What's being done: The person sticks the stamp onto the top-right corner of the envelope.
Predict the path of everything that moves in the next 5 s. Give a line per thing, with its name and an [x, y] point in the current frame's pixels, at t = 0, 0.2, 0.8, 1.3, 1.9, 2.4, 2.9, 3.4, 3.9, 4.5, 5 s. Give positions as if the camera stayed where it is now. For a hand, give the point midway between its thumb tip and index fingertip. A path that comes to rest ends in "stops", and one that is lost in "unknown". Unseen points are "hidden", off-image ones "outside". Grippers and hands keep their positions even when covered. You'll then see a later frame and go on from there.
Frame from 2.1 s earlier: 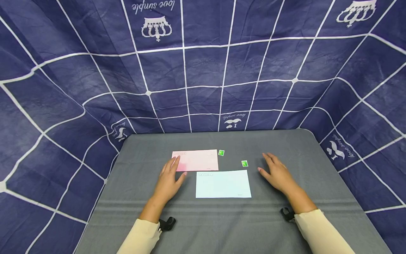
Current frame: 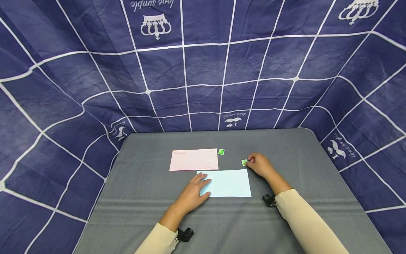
small green postage stamp: [245, 162] [244, 163] [244, 163] [245, 162] [245, 162] [243, 166] [241, 170] [240, 171] stops
right hand: [247, 163] [246, 163] [248, 163] [248, 162] [249, 162] [246, 167] [244, 170] [242, 171] stops

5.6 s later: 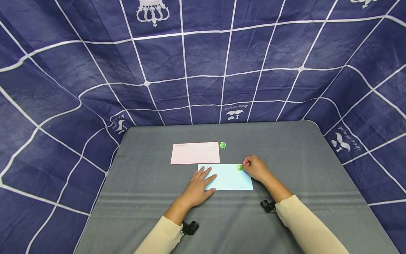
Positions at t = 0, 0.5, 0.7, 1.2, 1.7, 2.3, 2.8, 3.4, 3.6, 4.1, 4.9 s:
right hand: [243, 167] [243, 168] [243, 168] [243, 166] [244, 164] [246, 163] [243, 162] [240, 156] [239, 155] [238, 153] [235, 150]

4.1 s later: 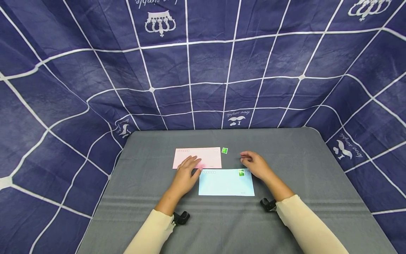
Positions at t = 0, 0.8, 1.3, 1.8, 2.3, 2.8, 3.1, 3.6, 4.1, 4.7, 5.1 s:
right hand: [240, 158] [237, 155] [233, 155] [229, 153] [228, 151] stops

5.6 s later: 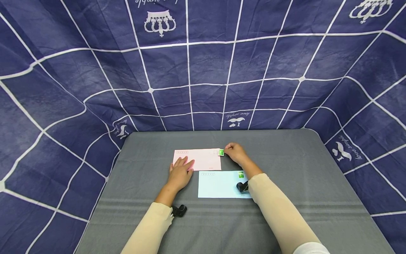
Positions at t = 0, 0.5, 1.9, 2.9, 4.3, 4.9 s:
small green postage stamp: [221, 152] [216, 152] [212, 152] stops
right hand: [223, 151] [217, 151] [213, 151] [212, 151] [213, 150] [215, 148]

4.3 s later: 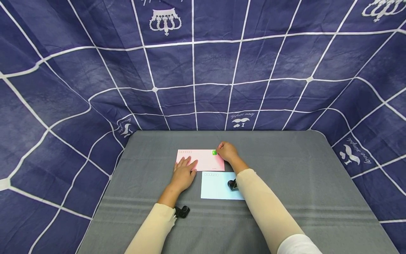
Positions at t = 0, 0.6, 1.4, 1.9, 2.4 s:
left hand: [193, 167] [193, 167] [192, 167] [188, 161] [188, 157]
right hand: [217, 150] [219, 149] [218, 149] [220, 146] [226, 147]

